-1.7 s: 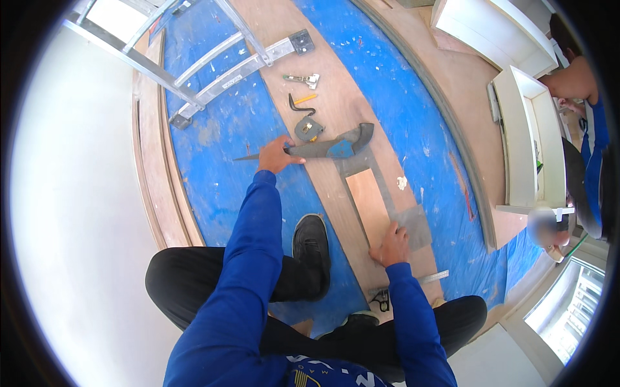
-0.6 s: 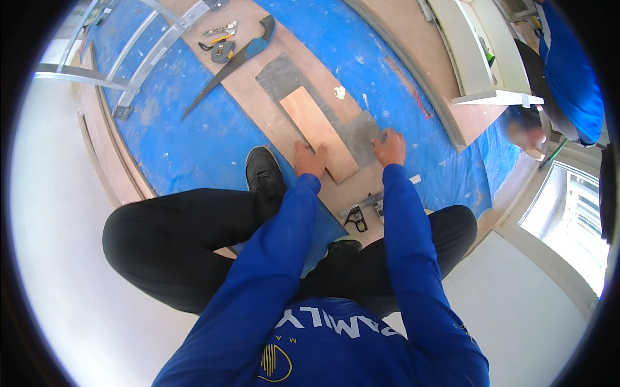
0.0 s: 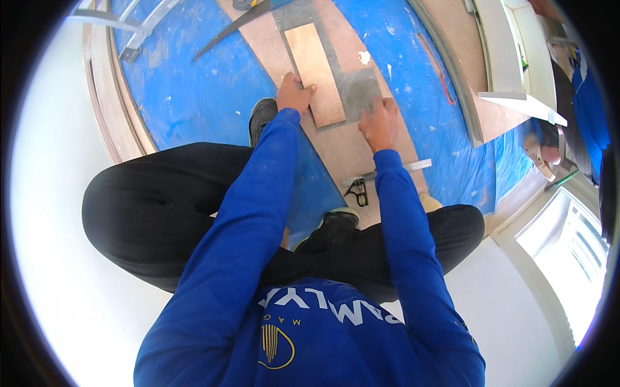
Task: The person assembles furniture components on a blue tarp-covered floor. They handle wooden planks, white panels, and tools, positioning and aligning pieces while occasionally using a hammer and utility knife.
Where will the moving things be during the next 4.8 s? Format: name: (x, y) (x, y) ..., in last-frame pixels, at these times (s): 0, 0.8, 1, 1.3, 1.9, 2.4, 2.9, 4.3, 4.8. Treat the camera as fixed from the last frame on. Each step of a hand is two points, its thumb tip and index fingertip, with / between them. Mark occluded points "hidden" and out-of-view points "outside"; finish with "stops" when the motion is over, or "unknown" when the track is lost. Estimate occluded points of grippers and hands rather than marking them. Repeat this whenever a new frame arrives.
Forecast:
left hand: (314, 88)/(300, 84) (314, 98)/(313, 97) (316, 98)/(315, 97) (317, 98)/(316, 99) (315, 97)/(314, 97) (313, 98)/(310, 96) (313, 99)/(311, 96) (314, 99)/(313, 92) (311, 100)/(308, 93)
right hand: (363, 110)/(372, 101) (344, 119)/(349, 114) (347, 119)/(352, 114) stops

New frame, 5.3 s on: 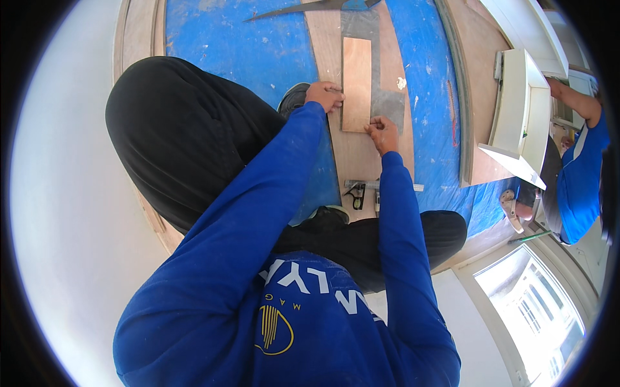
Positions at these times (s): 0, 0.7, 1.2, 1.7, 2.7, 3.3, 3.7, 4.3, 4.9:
small rectangular plywood piece: (356, 84) (358, 84) (356, 84) (356, 84) (337, 78) (349, 84) stops
utility knife: (378, 199) (378, 199) (378, 199) (378, 199) (378, 199) (378, 199) (398, 169) (434, 104) (373, 57)
left hand: (342, 96)/(339, 89) (344, 105)/(340, 89) (343, 104)/(341, 89) (343, 94)/(355, 63) (329, 109)/(341, 63) (340, 122)/(352, 68) (344, 123)/(359, 68) (341, 125)/(354, 66) (345, 126)/(355, 72)
right hand: (366, 126)/(369, 123) (366, 127)/(369, 123) (366, 127)/(369, 123) (363, 126)/(367, 121) (384, 255)/(383, 254) (385, 221)/(393, 217) (375, 249)/(384, 245) (430, 119)/(438, 106) (374, 63)/(379, 53)

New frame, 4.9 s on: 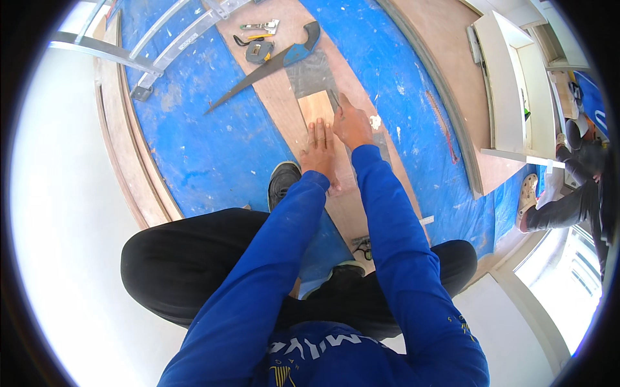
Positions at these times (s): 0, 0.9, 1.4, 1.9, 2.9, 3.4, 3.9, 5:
utility knife: (337, 103) (333, 101) (334, 101) (334, 102) (350, 151) (355, 167) stops
left hand: (335, 185)/(325, 126) (334, 184)/(327, 129) (335, 185)/(327, 128) (335, 183)/(327, 127) (331, 168)/(327, 122) (335, 173)/(329, 122) stops
right hand: (339, 111)/(342, 95) (334, 113)/(333, 95) (335, 111)/(333, 92) (336, 115)/(332, 95) (355, 168)/(348, 144) (359, 178)/(352, 160) stops

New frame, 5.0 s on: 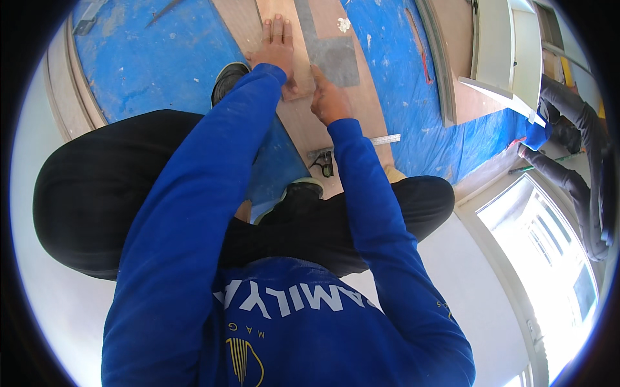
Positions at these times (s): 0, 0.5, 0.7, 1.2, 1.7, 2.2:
utility knife: (316, 74) (319, 93) (323, 102) (318, 79) (312, 77) (321, 101)
right hand: (318, 88)/(313, 68) (321, 110)/(316, 86) (324, 121)/(321, 94) (317, 92)/(315, 72) (316, 97)/(311, 73) (323, 119)/(320, 94)

